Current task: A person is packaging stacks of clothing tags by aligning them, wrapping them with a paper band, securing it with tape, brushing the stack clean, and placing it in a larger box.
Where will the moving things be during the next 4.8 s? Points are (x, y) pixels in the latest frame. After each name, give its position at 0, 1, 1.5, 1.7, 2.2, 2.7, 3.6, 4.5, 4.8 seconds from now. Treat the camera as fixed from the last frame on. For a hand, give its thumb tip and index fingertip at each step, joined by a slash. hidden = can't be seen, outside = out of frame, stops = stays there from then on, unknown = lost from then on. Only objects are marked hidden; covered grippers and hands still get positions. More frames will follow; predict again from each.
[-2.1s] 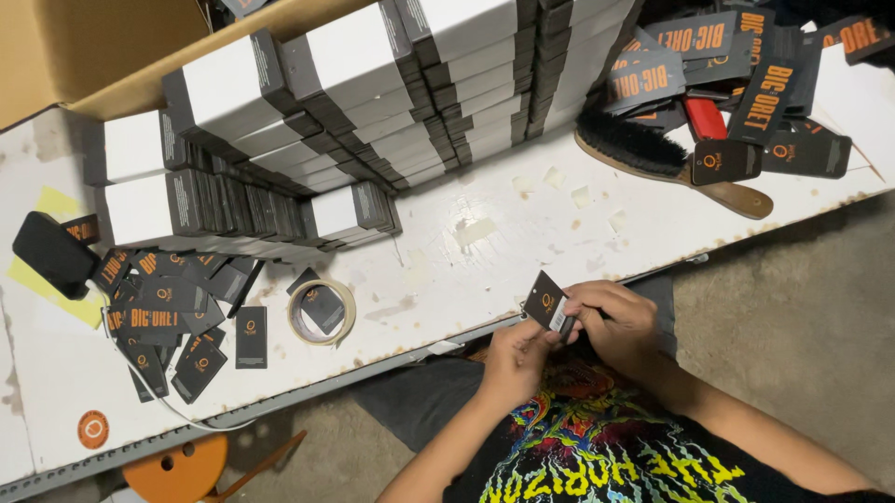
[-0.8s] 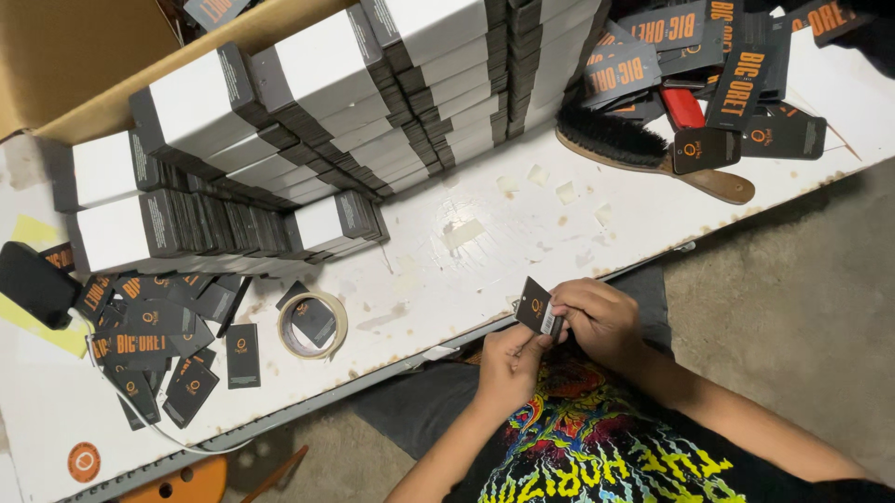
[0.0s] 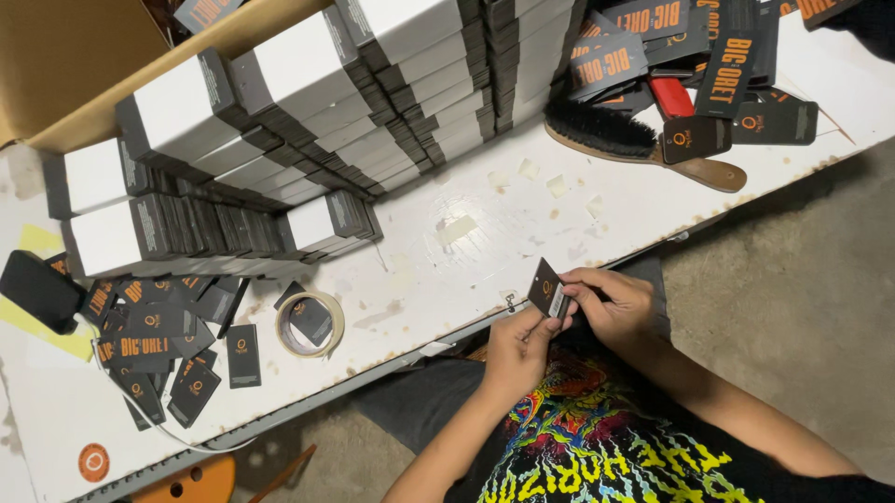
stack of black clothing tags: (548, 291) (537, 302) (542, 308) (542, 306) (513, 317) (523, 336) (510, 321) (500, 309) (505, 308)
white barcode sticker: (557, 300) (543, 312) (536, 316) (533, 317) (525, 321) (522, 321) (517, 322) (516, 311) (520, 312)
left hand: (559, 311)/(571, 313) (547, 321)/(554, 327) (547, 334)/(542, 353) (547, 333)/(546, 345) (534, 326)/(536, 349) (529, 346)/(530, 304) (522, 322)/(515, 369) (526, 321)/(520, 365) (528, 324)/(524, 362)
right hand: (564, 281)/(566, 276) (549, 294)/(548, 295) (542, 306)/(553, 298) (546, 303)/(557, 301) (532, 301)/(534, 303) (538, 311)/(534, 313) (527, 300)/(528, 308) (515, 293)/(512, 293) (518, 291)/(515, 294)

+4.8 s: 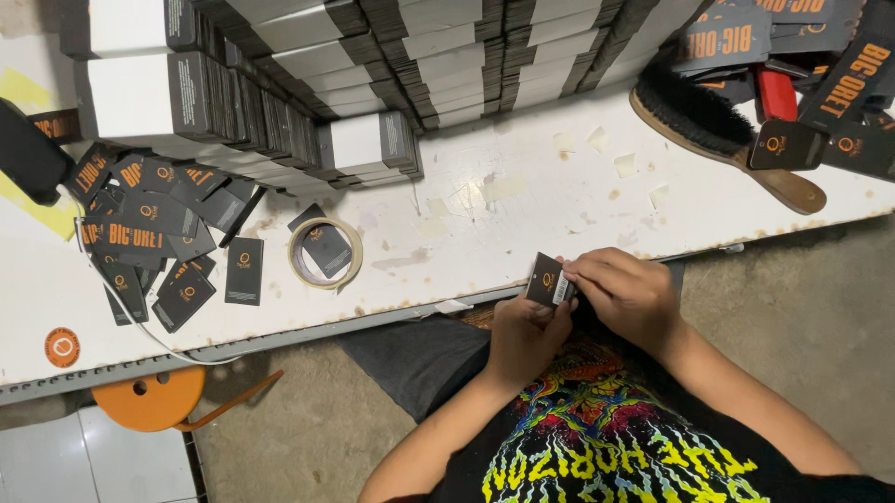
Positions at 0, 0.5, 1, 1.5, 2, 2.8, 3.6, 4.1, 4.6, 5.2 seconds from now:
stack of black clothing tags: (548, 281) (553, 284) (543, 287) (562, 295) (561, 300) (556, 315) (552, 321) (501, 306) (503, 295) (537, 298)
white barcode sticker: (561, 288) (563, 292) (555, 297) (580, 304) (575, 308) (575, 310) (589, 313) (765, 266) (784, 240) hidden
left hand: (567, 303)/(552, 340) (566, 310)/(552, 332) (557, 309)/(558, 274) (594, 330)/(570, 248) (590, 327)/(574, 285) (590, 318)/(564, 296) (591, 316)/(553, 308) (545, 317)/(508, 271) (500, 294)/(511, 298) (515, 286)/(558, 259)
right hand: (569, 267)/(565, 269) (567, 275)/(578, 275) (563, 289)/(577, 288) (579, 273)/(576, 286) (579, 287)/(580, 294) (596, 294)/(596, 311) (621, 300)/(611, 316) (761, 261)/(770, 272) (758, 240)/(774, 239) (618, 298)/(606, 286)

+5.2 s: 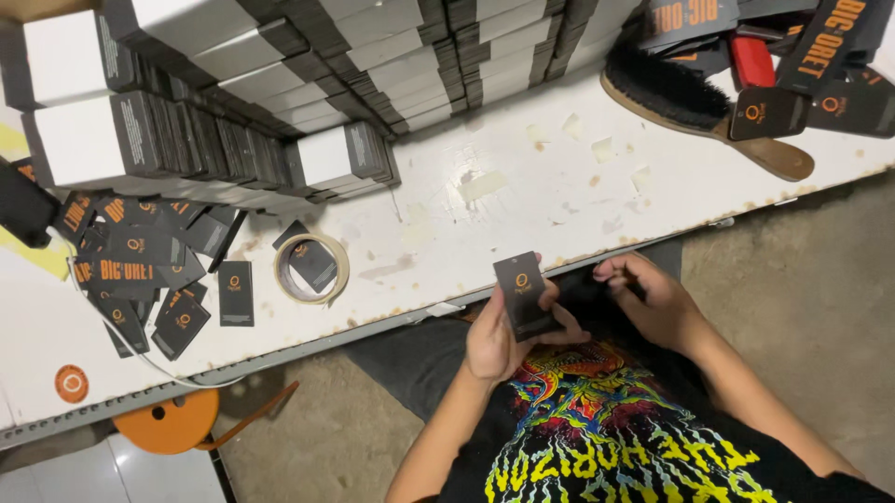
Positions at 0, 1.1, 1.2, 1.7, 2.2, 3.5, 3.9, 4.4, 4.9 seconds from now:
stack of black clothing tags: (526, 295) (549, 329) (554, 326) (505, 307) (533, 299) (537, 307) (539, 299) (531, 290) (524, 289)
black clothing tag: hidden hidden hidden outside (608, 271) (543, 306) hidden hidden hidden
black clothing tag: hidden hidden hidden hidden hidden hidden hidden (719, 51) (734, 93)
left hand: (502, 285)/(544, 253) (492, 308)/(577, 313) (532, 312)/(575, 323) (529, 319)/(529, 307) (495, 266)/(565, 279) (552, 331)/(557, 280) (554, 323)/(556, 265) (537, 309)/(548, 259) (529, 311)/(539, 253)
right hand: (612, 285)/(599, 274) (541, 316)/(533, 301) (560, 298)/(536, 299) (742, 37)/(713, 7) (649, 236)/(612, 227) (536, 353)/(540, 301) (638, 152)/(643, 124) (759, 48)/(765, 49) (799, 82)/(773, 77)

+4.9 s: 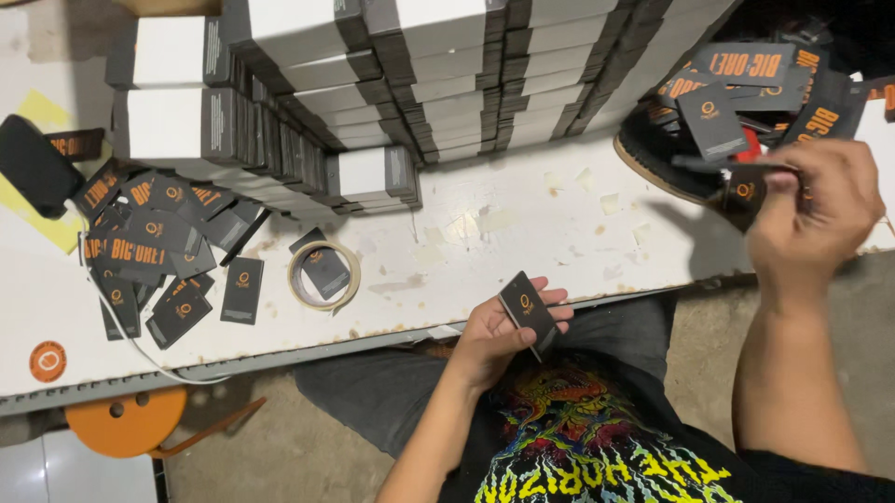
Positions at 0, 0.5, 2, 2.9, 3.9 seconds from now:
stack of black clothing tags: (530, 314) (550, 345) (528, 311) (560, 341) (548, 320)
black clothing tag: (730, 165) (557, 335) hidden hidden hidden
black tag with orange ring logo: (712, 120) (712, 120) (588, 269) (566, 338) hidden
left hand: (535, 334)/(545, 284) (561, 360)/(574, 326) (535, 333)/(538, 281) (575, 359)/(577, 329) (563, 345)/(558, 295)
right hand: (784, 163)/(763, 156) (544, 314)/(538, 296) (611, 288)/(615, 254) (558, 383)/(583, 342) (717, 186)/(725, 176)

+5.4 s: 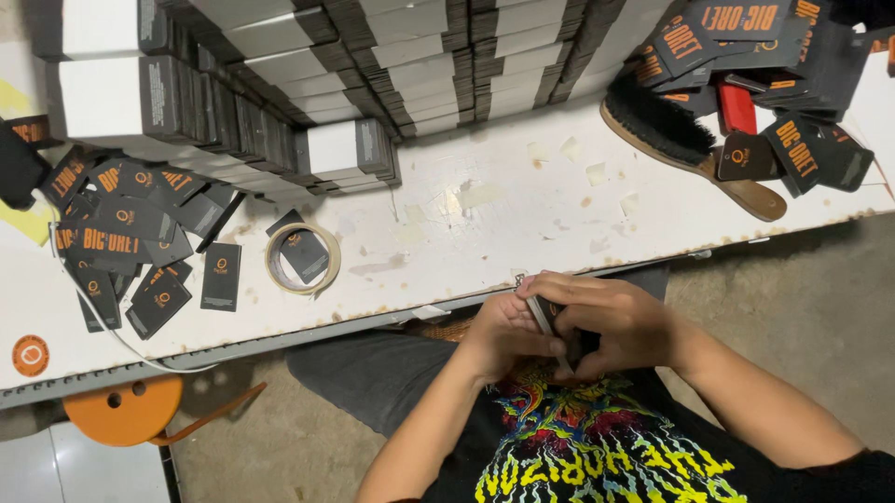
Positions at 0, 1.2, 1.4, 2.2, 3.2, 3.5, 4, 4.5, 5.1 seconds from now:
black tag with orange ring logo: (747, 158) (546, 305) (551, 321) hidden hidden hidden hidden hidden hidden
black tag with orange BIG ORET lettering: (794, 151) (794, 151) (794, 151) (794, 151) (618, 280) (552, 326) (554, 323) hidden hidden
left hand: (568, 352)/(569, 318) (558, 337)/(552, 302) (561, 340)/(559, 303) (551, 352)/(566, 313) (552, 340)/(573, 304) (550, 346)/(570, 313) (554, 337)/(571, 310) (564, 347)/(570, 317) (557, 355)/(568, 317)
right hand: (544, 378)/(563, 340) (550, 316)/(544, 273) (538, 311)/(534, 275) (703, 187)/(694, 168) (639, 249)/(638, 233) (554, 301)/(556, 288) (569, 369)/(539, 274) (559, 375)/(528, 298) (750, 49)/(794, 39)

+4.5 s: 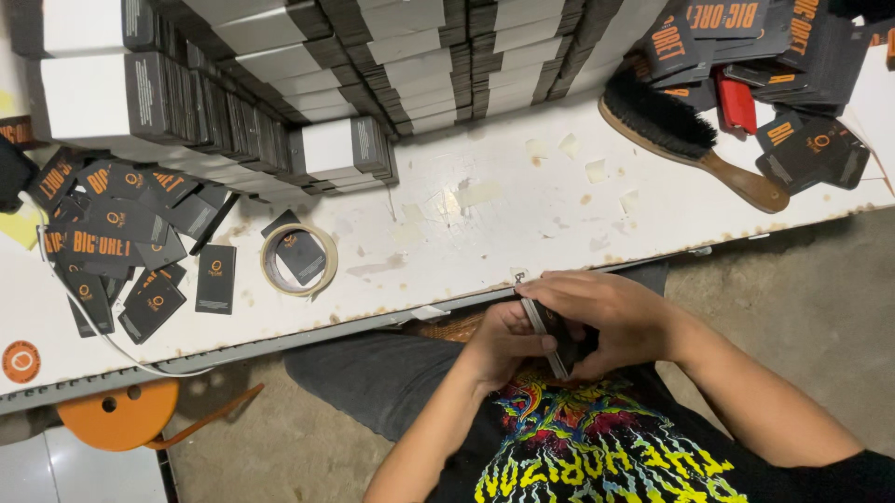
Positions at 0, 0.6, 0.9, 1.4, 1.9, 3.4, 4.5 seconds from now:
stack of black clothing tags: (550, 335) (548, 333) (545, 329) (542, 311) (532, 329) (538, 323) (547, 320)
black tag with orange logo and lettering: hidden (770, 31) (808, 23) (548, 307) (538, 319) hidden hidden
black clothing tag: hidden hidden hidden hidden hidden (715, 52) (552, 314)
left hand: (563, 344)/(569, 314) (557, 353)/(567, 314) (552, 348)/(563, 308) (560, 327)/(551, 289) (544, 340)/(555, 300) (547, 347)/(551, 294) (558, 343)/(562, 304)
right hand: (559, 374)/(526, 296) (748, 40)/(792, 29) (837, 15)/(857, 3) (542, 280)/(534, 277) (540, 384)/(533, 320) (683, 51)/(717, 50) (550, 380)/(547, 321)

